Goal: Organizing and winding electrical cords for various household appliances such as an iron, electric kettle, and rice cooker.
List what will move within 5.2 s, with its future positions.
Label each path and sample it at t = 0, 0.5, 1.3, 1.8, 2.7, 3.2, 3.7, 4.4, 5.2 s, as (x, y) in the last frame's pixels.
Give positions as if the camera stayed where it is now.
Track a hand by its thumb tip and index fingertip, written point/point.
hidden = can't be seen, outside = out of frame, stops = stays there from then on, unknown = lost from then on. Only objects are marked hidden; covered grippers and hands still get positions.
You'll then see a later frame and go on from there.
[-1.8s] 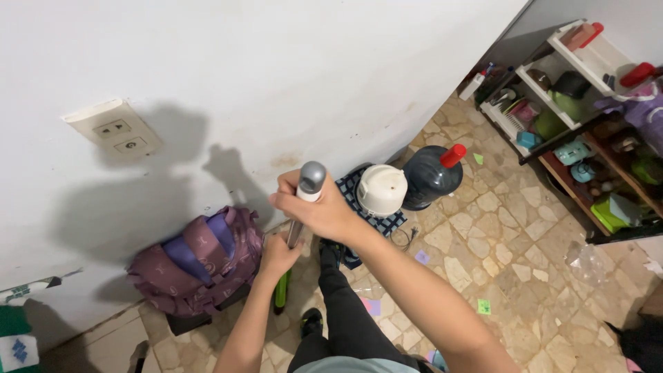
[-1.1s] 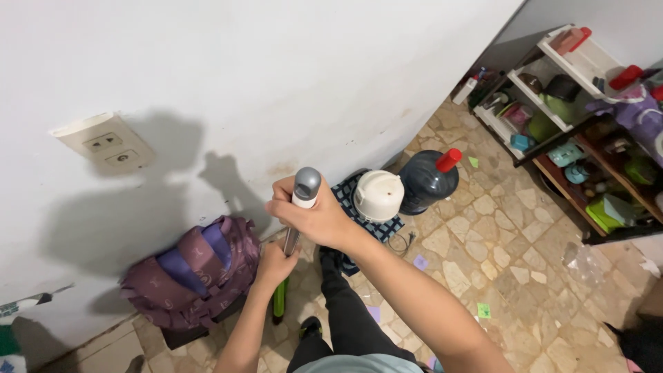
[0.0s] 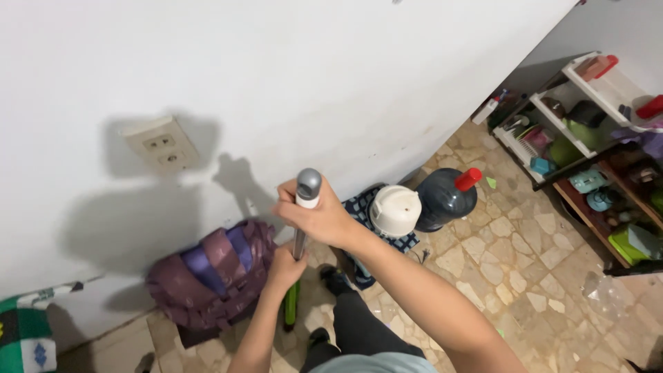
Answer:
green broom with gray handle: (299, 247) (301, 245) (323, 225) (308, 237) (298, 217) (306, 242) (308, 276) (404, 328) (324, 259)
left hand: (307, 248)/(301, 249) (309, 248)/(304, 248) (334, 225)/(328, 218) (330, 212)/(324, 202) (348, 188)/(342, 182) (332, 205)/(327, 200) (305, 253)/(304, 249) (380, 298)/(371, 292) (337, 235)/(324, 212)
right hand: (275, 207)/(305, 213) (280, 206)/(310, 211) (307, 199)/(327, 196) (286, 223)/(307, 221) (278, 221)/(297, 219) (291, 238)/(309, 231) (305, 303)/(321, 286) (483, 352)/(490, 370) (284, 226)/(304, 232)

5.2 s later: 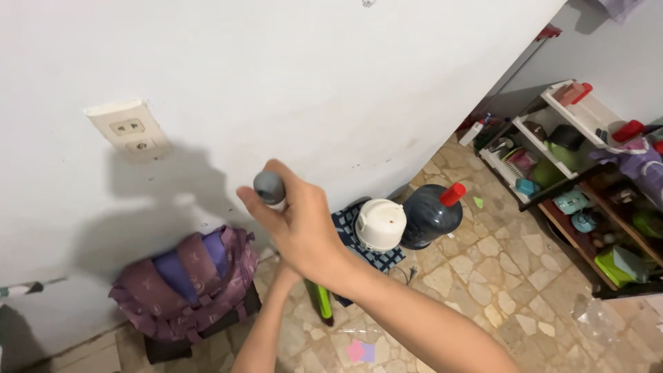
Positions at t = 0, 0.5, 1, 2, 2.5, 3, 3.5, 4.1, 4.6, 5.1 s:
green broom with gray handle: (293, 249) (299, 234) (303, 229) (287, 278) (313, 331) (337, 350) (343, 353) (353, 349) (313, 326) outside
left hand: (314, 233)/(302, 210) (314, 213)/(312, 198) (326, 232)/(319, 221) (306, 268)/(300, 261) (311, 285)/(306, 275) (333, 327)/(327, 316) (329, 313)/(331, 305) (339, 324)/(338, 313) (313, 308)/(313, 297) (351, 352)/(344, 342)
right hand: (241, 198)/(263, 207) (258, 181)/(274, 189) (273, 166)/(288, 176) (248, 293)/(279, 292) outside outside outside outside outside outside

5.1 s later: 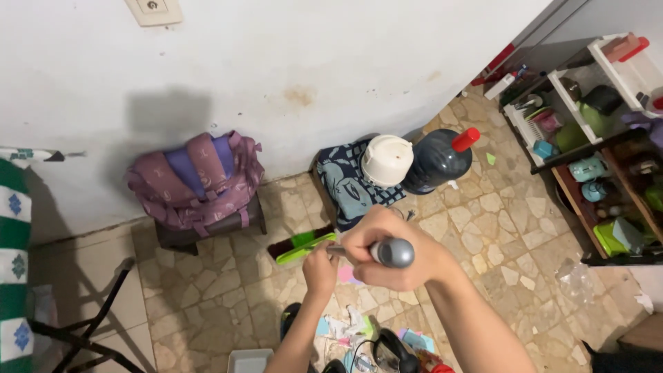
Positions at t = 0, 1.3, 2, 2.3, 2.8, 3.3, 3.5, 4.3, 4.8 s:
green broom with gray handle: (336, 250) (366, 322) (391, 296) (447, 304) (501, 307) (514, 321) (433, 274) (156, 164) (141, 169)
left hand: (338, 251)/(332, 242) (356, 297)/(352, 294) (359, 279)/(363, 272) (421, 286)/(421, 284) (443, 289)/(450, 285) (528, 275)/(517, 265) (407, 263)/(396, 254) (179, 201)/(157, 196) (270, 239)/(282, 238)
right hand: (361, 271)/(389, 253) (392, 351)/(432, 355) (464, 308)/(499, 316) (492, 323)/(529, 332) (581, 326)/(620, 340) (511, 273)/(536, 292) (465, 199)/(495, 234) (293, 187)/(269, 182) (388, 282)/(373, 270)

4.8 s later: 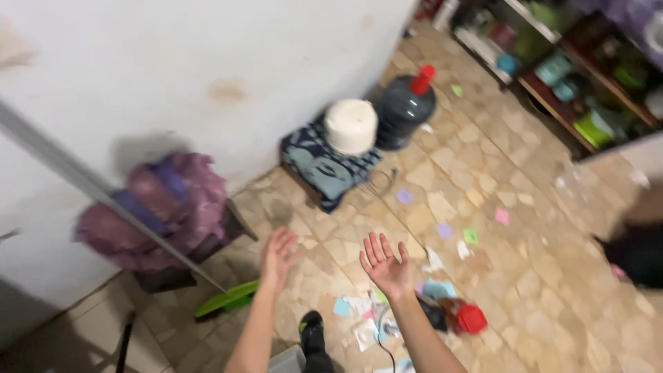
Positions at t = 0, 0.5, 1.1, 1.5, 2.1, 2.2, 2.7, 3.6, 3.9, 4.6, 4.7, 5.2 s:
glass electric kettle with black lid: (430, 313) (430, 313) (430, 313) (454, 289) (401, 232) (399, 230) (397, 225) stops
round black kettle base with cord: hidden hidden hidden hidden (427, 279) (426, 279) (417, 282) (440, 269) (453, 264) (421, 252) (416, 254) (384, 198)
left hand: (274, 235)/(285, 230) (414, 283)/(422, 287) (432, 313)/(436, 296) (425, 295)/(427, 282) (384, 248)/(379, 238) (382, 246)/(377, 236) (379, 265)/(376, 256) (414, 268)/(415, 269) (428, 263)/(428, 265) (396, 243)/(399, 244) (388, 245)/(390, 245) (363, 223)/(359, 222)
right hand: (400, 241)/(382, 234) (476, 331)/(461, 321) (452, 340)/(445, 335) (437, 339)/(431, 336) (412, 296)/(432, 289) (413, 296)/(438, 285) (420, 304)/(432, 293) (442, 301)/(444, 288) (422, 314)/(419, 307) (493, 303)/(496, 305) (495, 281)/(500, 287) (374, 210)/(370, 197)

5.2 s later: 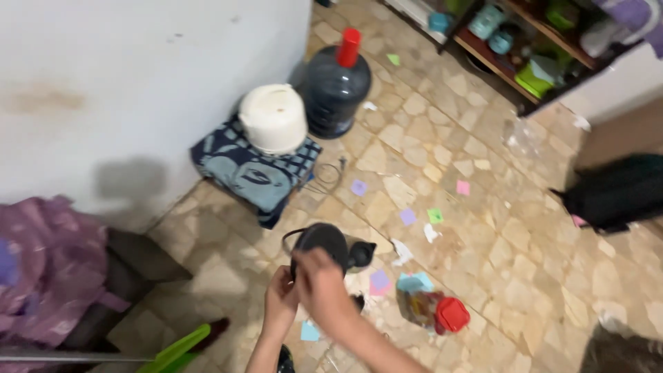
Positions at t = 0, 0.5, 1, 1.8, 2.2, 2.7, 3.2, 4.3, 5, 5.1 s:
glass electric kettle with black lid: (358, 255) (358, 255) (358, 255) (358, 255) (358, 255) (358, 255) (358, 255) (366, 259) (265, 265) (250, 257)
round black kettle base with cord: (321, 250) (254, 235) (250, 245) (253, 209) (246, 216) (244, 210) (223, 213) stops
left hand: (304, 278)/(301, 276) (242, 268)/(246, 260) (241, 273)/(241, 268) (253, 232)/(250, 231) (256, 246)/(243, 234) (261, 246)/(247, 230) (247, 251)/(261, 245) (340, 286)/(342, 287) (275, 303)/(275, 307) (265, 294)/(263, 292)
right hand: (305, 275)/(296, 255) (281, 267)/(282, 272) (274, 260)/(277, 266) (271, 216)/(274, 218) (265, 224)/(270, 219) (266, 238)/(266, 222) (284, 247)/(279, 244) (340, 290)/(344, 284) (271, 309)/(274, 300) (259, 295)/(261, 286)

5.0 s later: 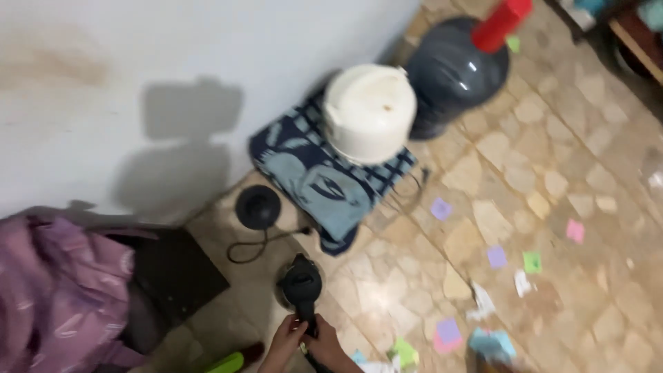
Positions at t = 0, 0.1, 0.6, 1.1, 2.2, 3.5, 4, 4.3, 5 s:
glass electric kettle with black lid: (300, 282) (280, 267) (243, 182) (256, 179) (247, 183) stops
white rice cooker with cord: (370, 113) (370, 113) (370, 113) (370, 113) (370, 113) (361, 103) (377, 103) (376, 110) (354, 144)
left hand: (305, 320)/(303, 322) (294, 308)/(291, 304) (272, 232)/(260, 216) (285, 227)/(277, 217) (316, 208)/(318, 199) (333, 116)/(348, 100) (344, 118)/(364, 110) (351, 123)/(374, 121) (344, 160)/(362, 159)
right hand: (302, 335)/(305, 323) (290, 317)/(292, 304) (273, 231)/(274, 220) (281, 222)/(284, 215) (385, 224)/(382, 209) (401, 254)/(411, 260) (527, 240)/(536, 244) (645, 165)/(623, 171) outside

